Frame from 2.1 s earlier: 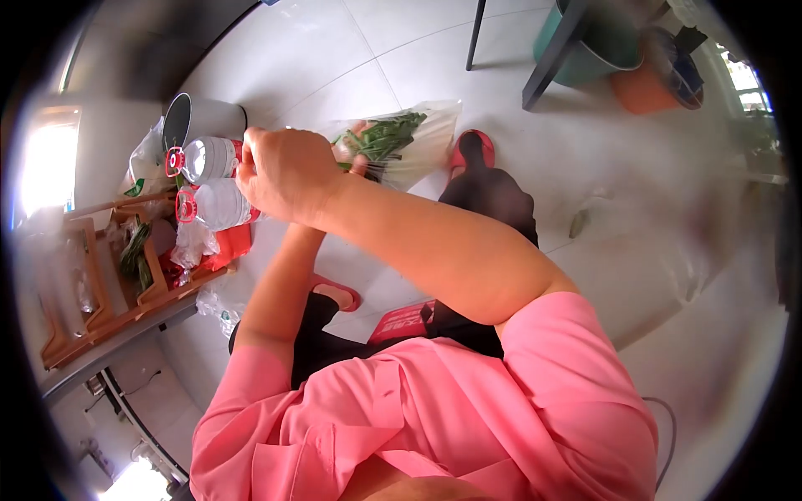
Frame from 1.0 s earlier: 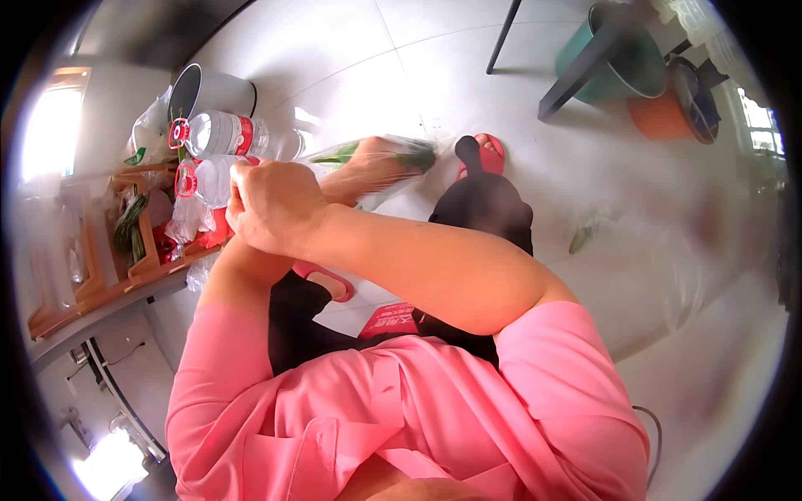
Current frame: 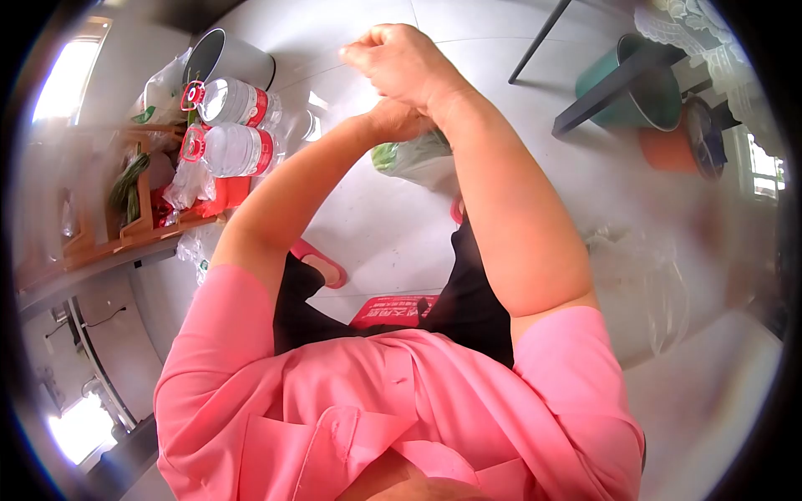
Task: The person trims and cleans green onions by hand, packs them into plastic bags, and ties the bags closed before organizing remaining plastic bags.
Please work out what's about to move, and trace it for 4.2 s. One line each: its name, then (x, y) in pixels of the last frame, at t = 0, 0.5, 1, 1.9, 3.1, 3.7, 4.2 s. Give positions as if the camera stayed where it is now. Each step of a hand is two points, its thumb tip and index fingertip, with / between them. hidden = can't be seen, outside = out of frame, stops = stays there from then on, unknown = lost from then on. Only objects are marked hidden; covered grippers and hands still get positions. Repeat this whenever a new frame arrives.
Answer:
clear plastic bag of green onions: (414, 153) (425, 138) (347, 161) (266, 282) (316, 279) (297, 275) (337, 285)
left hand: (441, 118)/(448, 113) (383, 95)/(395, 107) (275, 80)/(289, 83) (209, 223)/(222, 198) (267, 236)/(301, 229) (282, 233)/(300, 266) (319, 274)/(321, 266)
right hand: (352, 57)/(356, 60) (380, 49)/(388, 57) (299, 123)/(293, 105) (183, 230)/(192, 236) (246, 230)/(203, 213) (287, 244)/(298, 239) (303, 241)/(297, 243)

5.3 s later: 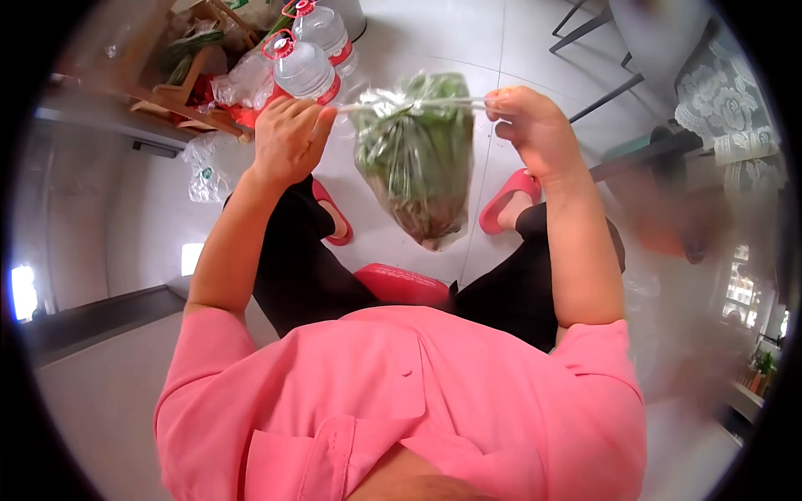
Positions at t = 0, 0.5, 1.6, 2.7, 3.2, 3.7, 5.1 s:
clear plastic bag of green onions: (416, 157) (426, 173) (447, 203) (480, 183) (464, 170) (469, 186) (422, 246)
left hand: (335, 113)/(315, 127) (334, 164)/(316, 177) (364, 96)/(357, 139) (458, 110)/(464, 112) (446, 116)/(456, 109) (460, 153)/(467, 154) (423, 206)/(432, 193)
right hand: (505, 98)/(497, 105) (512, 123)/(511, 128) (470, 137)/(485, 158) (488, 77)/(463, 86) (484, 100)/(477, 101) (485, 139)/(469, 165) (451, 185)/(448, 186)

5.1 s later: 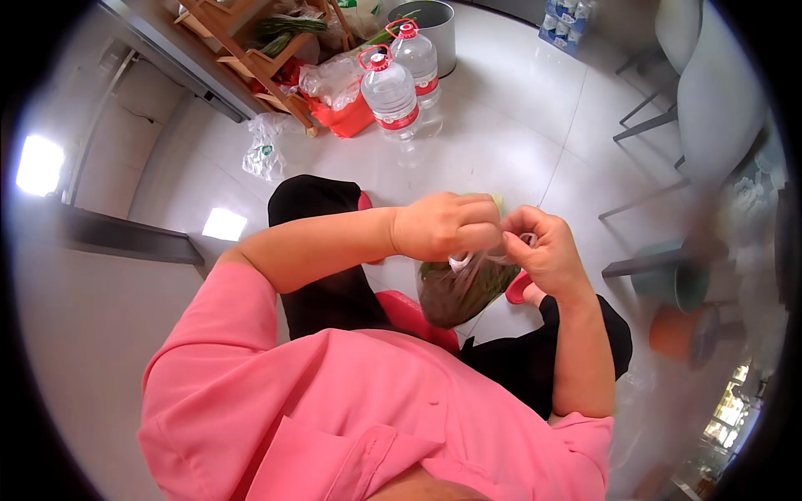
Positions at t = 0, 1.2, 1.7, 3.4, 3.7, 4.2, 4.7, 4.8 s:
clear plastic bag of green onions: (461, 282) (461, 266) (442, 241) (422, 92) (440, 91) (388, 145) (306, 26) (302, 16)
left hand: (473, 247)/(486, 238) (472, 204)/(449, 230) (447, 182)/(434, 204) unknown
right hand: (502, 237)/(500, 237) (507, 213)/(514, 211) (490, 219)/(495, 217) (479, 136)/(458, 116) (510, 119)/(507, 105) (507, 115)/(494, 127) (492, 112)/(482, 123) (487, 113)/(481, 124)

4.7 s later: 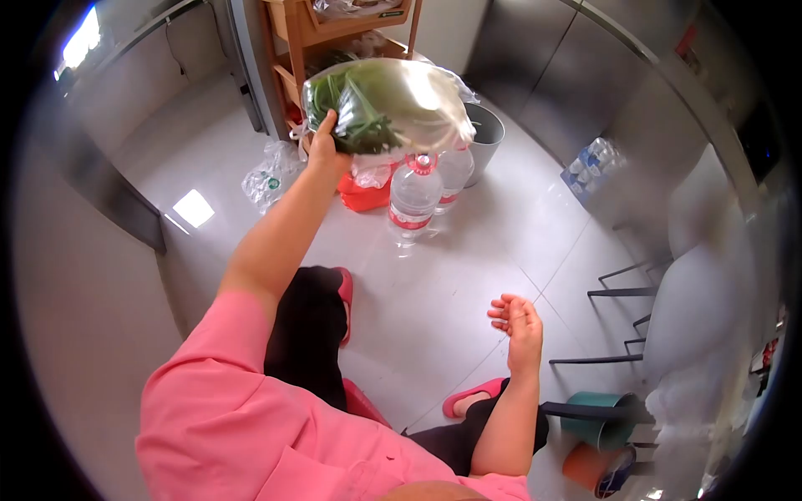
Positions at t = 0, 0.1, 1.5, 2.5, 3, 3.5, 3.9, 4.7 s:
clear plastic bag of green onions: (386, 106) (384, 87) hidden hidden hidden hidden hidden hidden
clear plastic bag with green logo: (271, 178) (271, 178) (271, 178) (271, 178) (271, 178) (271, 178) (275, 169) (336, 207)
left hand: (333, 112)/(342, 110) (334, 91)/(341, 90) (405, 145)/(403, 154) (443, 283)/(456, 304) (260, 176)/(262, 177) (270, 206)/(272, 204) (268, 192)/(276, 190) (300, 223)/(299, 199)
right hand: (519, 301)/(504, 301) (513, 297)/(501, 298) (506, 299)/(507, 306) (456, 334)/(467, 301) (435, 367)/(442, 368) (431, 391)/(434, 388) (393, 302)/(398, 296) (344, 220)/(344, 218)

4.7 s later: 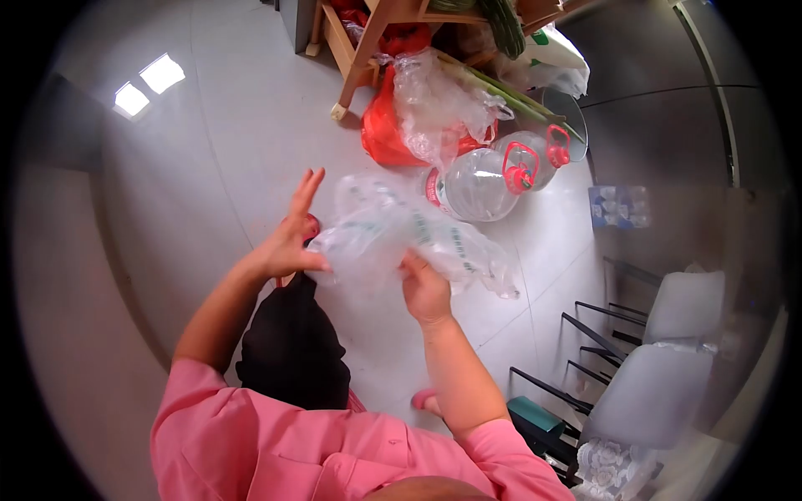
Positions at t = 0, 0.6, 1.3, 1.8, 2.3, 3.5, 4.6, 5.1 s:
clear plastic bag with green logo: (407, 238) (405, 220) (416, 201) (329, 55) hidden (427, 113) hidden hidden
red plastic bag stuffed with bags: (399, 128) (399, 128) (399, 128) (399, 128) (399, 128) (399, 128) (396, 117) (357, 116)
left hand: (337, 257)/(331, 184) (350, 219)/(353, 209) (385, 204)/(384, 170) (320, 90)/(322, 62) (376, 45)/(383, 39) (396, 124)/(407, 112) (428, 110)/(427, 113) (319, 90)/(331, 79)
right hand: (408, 254)/(405, 243) (470, 262)/(474, 256) (436, 204)/(440, 197) (395, 207)/(372, 202) (417, 242)/(404, 241) (403, 136)/(402, 113) (392, 122)/(386, 125) (420, 99)/(414, 92)

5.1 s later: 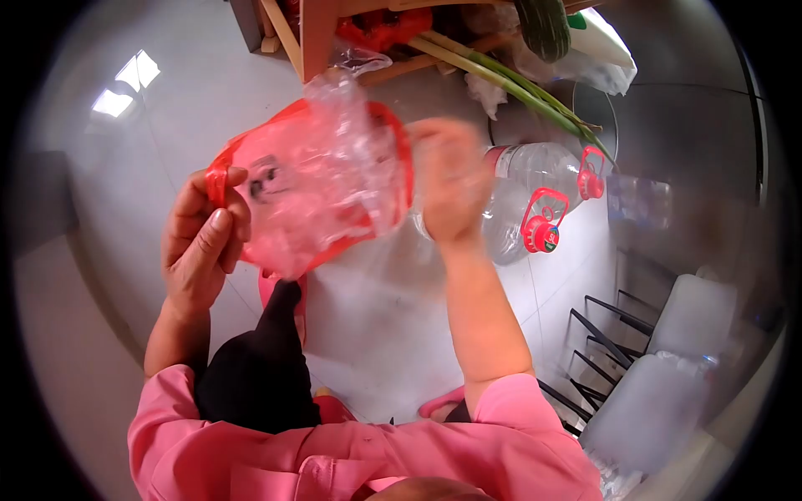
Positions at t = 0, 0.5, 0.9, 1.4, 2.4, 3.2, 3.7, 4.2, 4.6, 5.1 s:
red plastic bag stuffed with bags: (313, 182) (283, 188) (283, 192) (257, 200) (285, 194) (265, 210) (247, 237) stops
red plastic bag with dark print: (386, 28) (386, 28) (386, 28) (390, 34) (398, 48) (487, 145) (439, 238) (511, 356) (571, 479) (525, 487)
small crumpled white plastic scrap: (485, 91) (467, 94) hidden hidden hidden hidden hidden hidden hidden hidden
left hand: (227, 206)/(246, 169) (204, 199)/(212, 173) (271, 249)/(276, 215) (274, 251)/(273, 230) (284, 247)/(286, 237) (273, 265)/(253, 228) (394, 317)/(387, 243) (407, 337)/(395, 275) outside/(603, 489) (520, 490)/(571, 481)
right hand: (404, 151)/(395, 137) (478, 99)/(476, 100) (268, 208)/(258, 195) (276, 199)/(259, 182) (407, 27)/(415, 20) (519, 239)/(511, 212) (464, 308)/(437, 287) (579, 405)/(575, 388) (555, 482)/(571, 460) (524, 494)/(524, 473)

